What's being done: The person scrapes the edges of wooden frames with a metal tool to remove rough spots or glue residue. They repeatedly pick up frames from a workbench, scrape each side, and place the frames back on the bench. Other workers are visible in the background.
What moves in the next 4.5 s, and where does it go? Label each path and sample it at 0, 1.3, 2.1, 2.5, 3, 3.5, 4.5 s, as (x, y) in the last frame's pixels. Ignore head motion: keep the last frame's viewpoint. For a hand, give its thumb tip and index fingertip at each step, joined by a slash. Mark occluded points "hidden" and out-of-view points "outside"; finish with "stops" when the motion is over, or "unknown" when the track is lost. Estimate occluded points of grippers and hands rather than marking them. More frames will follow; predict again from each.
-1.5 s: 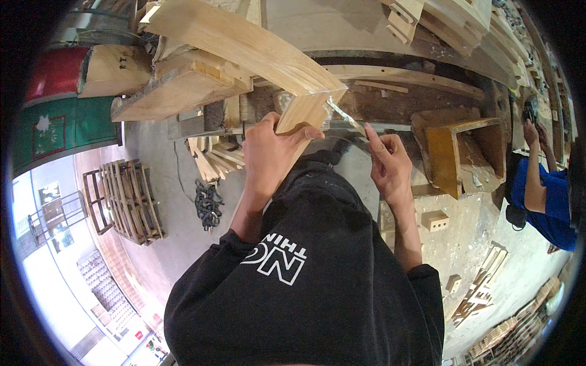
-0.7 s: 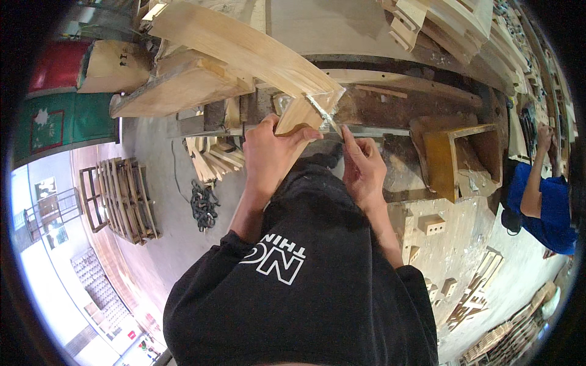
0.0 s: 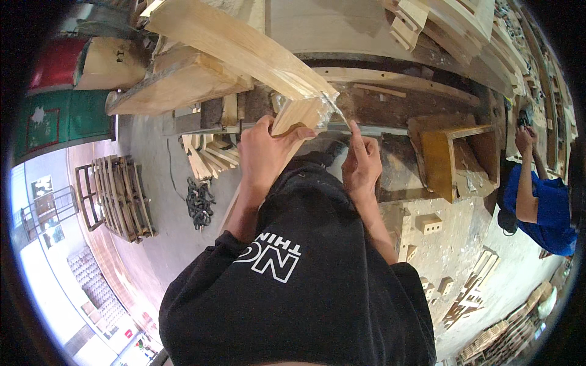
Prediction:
L-shaped wooden frame: (282, 73) (402, 157) (344, 360) outside (354, 336) (362, 332) (371, 356)
thin metal scraper: (340, 113) (414, 208) outside outside outside (304, 365) (357, 346)
left hand: (311, 131)/(277, 129) (379, 209)/(358, 174) (347, 356)/(373, 350) outside (363, 357)/(371, 360) (368, 349)/(376, 351) (377, 359)/outside
right hand: (353, 152)/(354, 122) (405, 225)/(395, 227) outside outside (301, 363)/(301, 360) (313, 361)/(311, 359) (349, 346)/(353, 353)

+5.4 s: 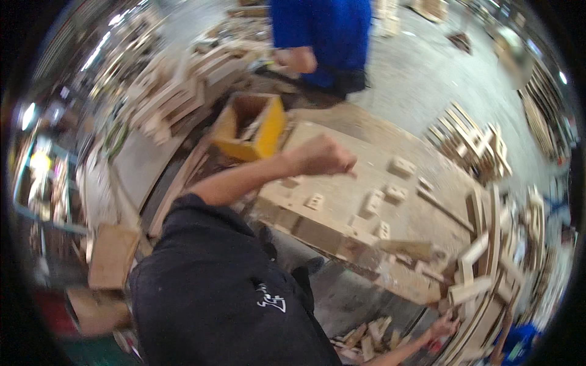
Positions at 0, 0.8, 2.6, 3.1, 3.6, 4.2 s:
thin metal scraper: hidden (258, 144) (491, 317) (490, 316) (493, 322) hidden
left hand: (353, 176)/(342, 166) (186, 191)/(185, 191) (327, 274)/(327, 263) (327, 276)/(328, 266) (328, 285)/(327, 274) (285, 262)/(276, 266)
right hand: (457, 314)/(462, 316) (254, 151)/(264, 151) (487, 323)/(486, 322) (483, 322)/(483, 322) (487, 327)/(485, 331) (420, 309)/(418, 311)

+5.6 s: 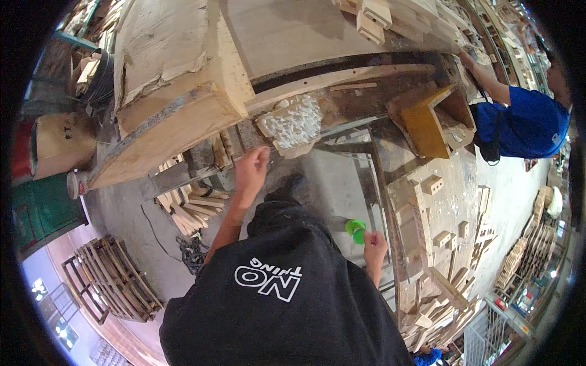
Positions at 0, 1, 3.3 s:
left hand: (267, 153)/(264, 148) (98, 93)/(95, 87) (142, 125)/(133, 121)
right hand: (367, 232)/(368, 237) (368, 229)/(369, 232) outside

